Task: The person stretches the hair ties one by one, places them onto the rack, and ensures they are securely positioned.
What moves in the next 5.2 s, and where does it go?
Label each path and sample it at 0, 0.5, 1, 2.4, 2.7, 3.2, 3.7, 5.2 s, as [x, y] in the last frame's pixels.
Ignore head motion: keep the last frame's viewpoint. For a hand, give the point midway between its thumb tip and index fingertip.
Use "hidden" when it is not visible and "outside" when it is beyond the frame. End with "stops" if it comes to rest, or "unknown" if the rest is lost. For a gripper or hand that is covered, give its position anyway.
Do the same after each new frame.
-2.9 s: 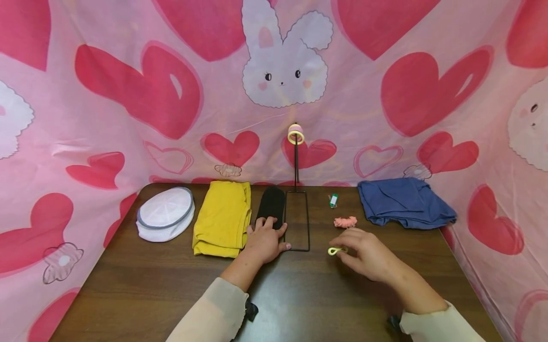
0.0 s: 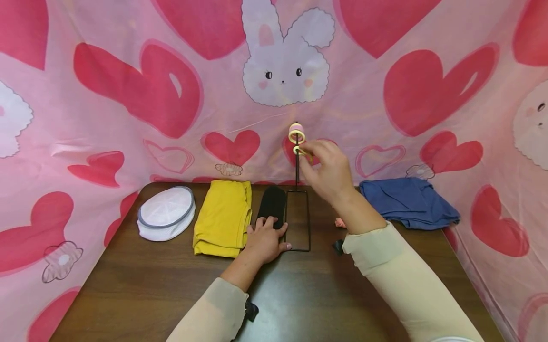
yellow-green hair tie: [299, 150] [295, 138] stops
pale yellow hair tie: [374, 274] [374, 274] [374, 274] [374, 274] [374, 274] [374, 274] [374, 274] [354, 254]
right hand: [301, 151] [297, 138] [306, 148] [345, 226] [352, 239] [360, 259] [368, 270] [352, 253]

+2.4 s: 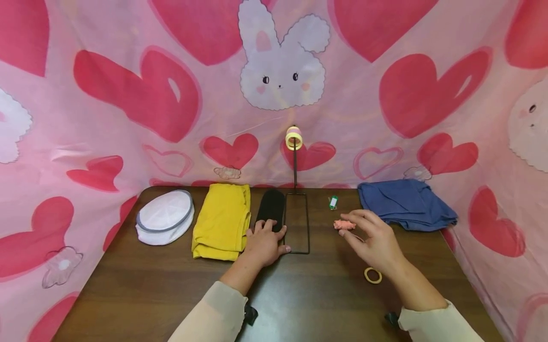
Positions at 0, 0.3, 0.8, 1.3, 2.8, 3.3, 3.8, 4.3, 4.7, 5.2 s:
pale yellow hair tie: [373, 276] [373, 276] [373, 276] [373, 276] [352, 255] [336, 236] [322, 220] [312, 208] [305, 193] [299, 185]
right hand: [343, 228] [350, 241] [359, 261] [367, 272] [351, 255] [335, 238] [320, 222] [309, 209] [305, 195] [299, 188]

